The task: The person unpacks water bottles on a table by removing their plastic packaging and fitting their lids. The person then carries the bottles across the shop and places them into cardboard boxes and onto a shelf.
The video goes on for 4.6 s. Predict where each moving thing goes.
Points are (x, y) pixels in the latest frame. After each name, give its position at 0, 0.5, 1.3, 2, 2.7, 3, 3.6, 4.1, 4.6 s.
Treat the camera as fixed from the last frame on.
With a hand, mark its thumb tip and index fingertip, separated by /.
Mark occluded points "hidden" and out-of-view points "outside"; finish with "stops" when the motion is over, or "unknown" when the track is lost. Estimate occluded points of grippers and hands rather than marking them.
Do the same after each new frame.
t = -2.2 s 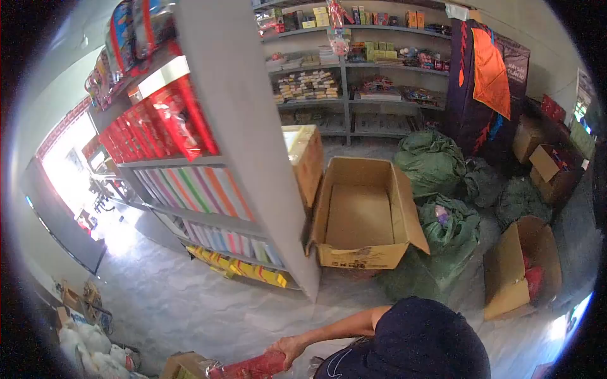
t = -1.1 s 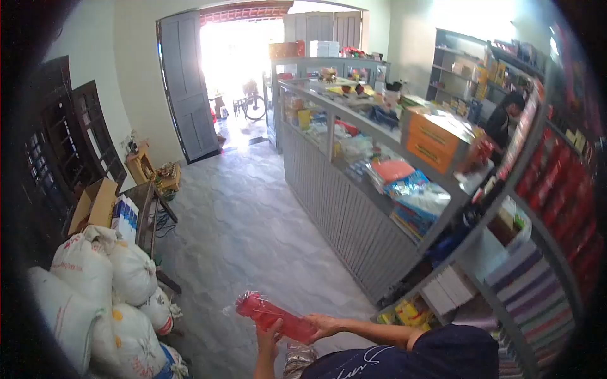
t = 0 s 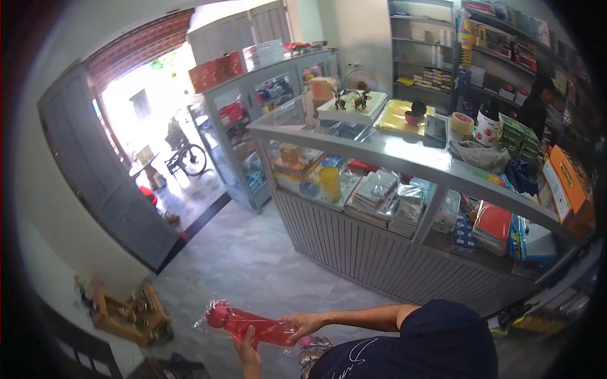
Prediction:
red water bottle in clear plastic wrap: (252, 326) (222, 221) (225, 153) (262, 126) (314, 104) (334, 99) (371, 98) (399, 104) (430, 111)
left hand: (252, 329)/(239, 321) (218, 222)/(216, 213) (222, 153)/(225, 149) (260, 125)/(265, 124) (313, 102)/(317, 103) (333, 101)/(336, 104) (369, 94)/(374, 97) (397, 101)/(402, 105) (431, 109)/(432, 115)
right hand: (289, 342)/(274, 322) (237, 243)/(240, 229) (223, 167)/(230, 163) (256, 137)/(266, 135) (307, 110)/(314, 113) (324, 102)/(333, 104) (360, 102)/(368, 107) (387, 105)/(394, 111) (420, 111)/(427, 118)

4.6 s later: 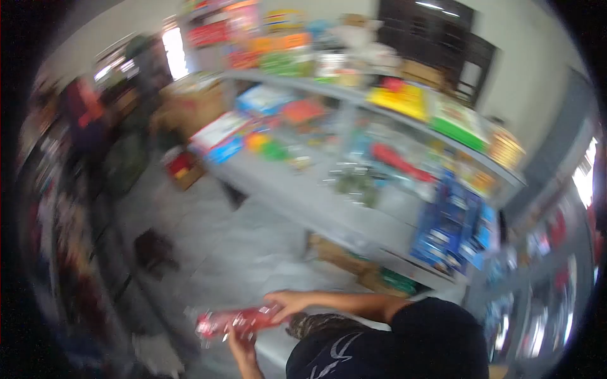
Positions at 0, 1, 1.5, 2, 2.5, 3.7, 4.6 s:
red water bottle in clear plastic wrap: (240, 320) (116, 300) (102, 295) (93, 317) (96, 314) hidden hidden
left hand: (230, 325)/(234, 319) (110, 304)/(117, 306) (96, 314)/(103, 321) (95, 321)/(101, 318) (93, 317)/(98, 319) (141, 331)/(148, 330) (135, 217)/(138, 220)
right hand: (277, 322)/(265, 301) (128, 292)/(128, 289) (101, 272)/(104, 276) (76, 282)/(78, 286) (122, 263)/(126, 264) (141, 288)/(138, 290) (180, 189)/(182, 190)

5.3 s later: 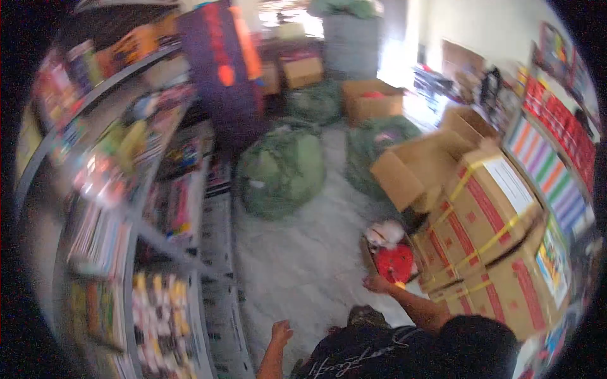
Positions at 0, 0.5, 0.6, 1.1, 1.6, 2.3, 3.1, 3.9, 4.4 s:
left hand: (293, 323)/(291, 322) (268, 241)/(261, 249) (262, 214)/(249, 220) (266, 98)/(256, 99) (313, 86)/(309, 89) (332, 77)/(330, 80) (361, 75)/(360, 79) (410, 87)/(410, 88) (425, 76)/(424, 78)
right hand: (363, 290)/(361, 284) (360, 242)/(361, 237) (356, 207)/(359, 201) (359, 88)/(360, 80) (356, 91)/(350, 89) (352, 76)/(346, 73) (375, 66)/(373, 63) (424, 68)/(423, 65) (432, 65)/(432, 64)

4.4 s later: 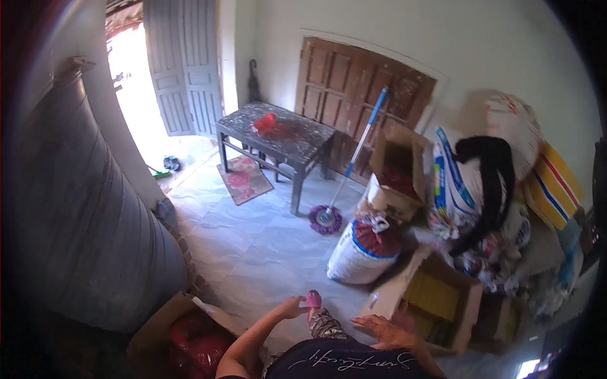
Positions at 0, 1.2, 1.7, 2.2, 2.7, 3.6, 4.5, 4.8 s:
red water bottle in clear plastic wrap: (265, 122) (265, 122) (264, 119) (233, 123) (201, 154) (209, 371) hidden hidden
left hand: (311, 310)/(304, 299) (225, 155)/(219, 159) (234, 146)/(228, 153) (236, 143)/(229, 151) (231, 154)/(215, 164) (226, 330)/(218, 341) unknown
right hand: (364, 349)/(352, 322) (265, 143)/(260, 137) (261, 125)/(256, 119) (239, 124)/(235, 122) (197, 152)/(193, 164) (220, 318)/(215, 341) outside outside

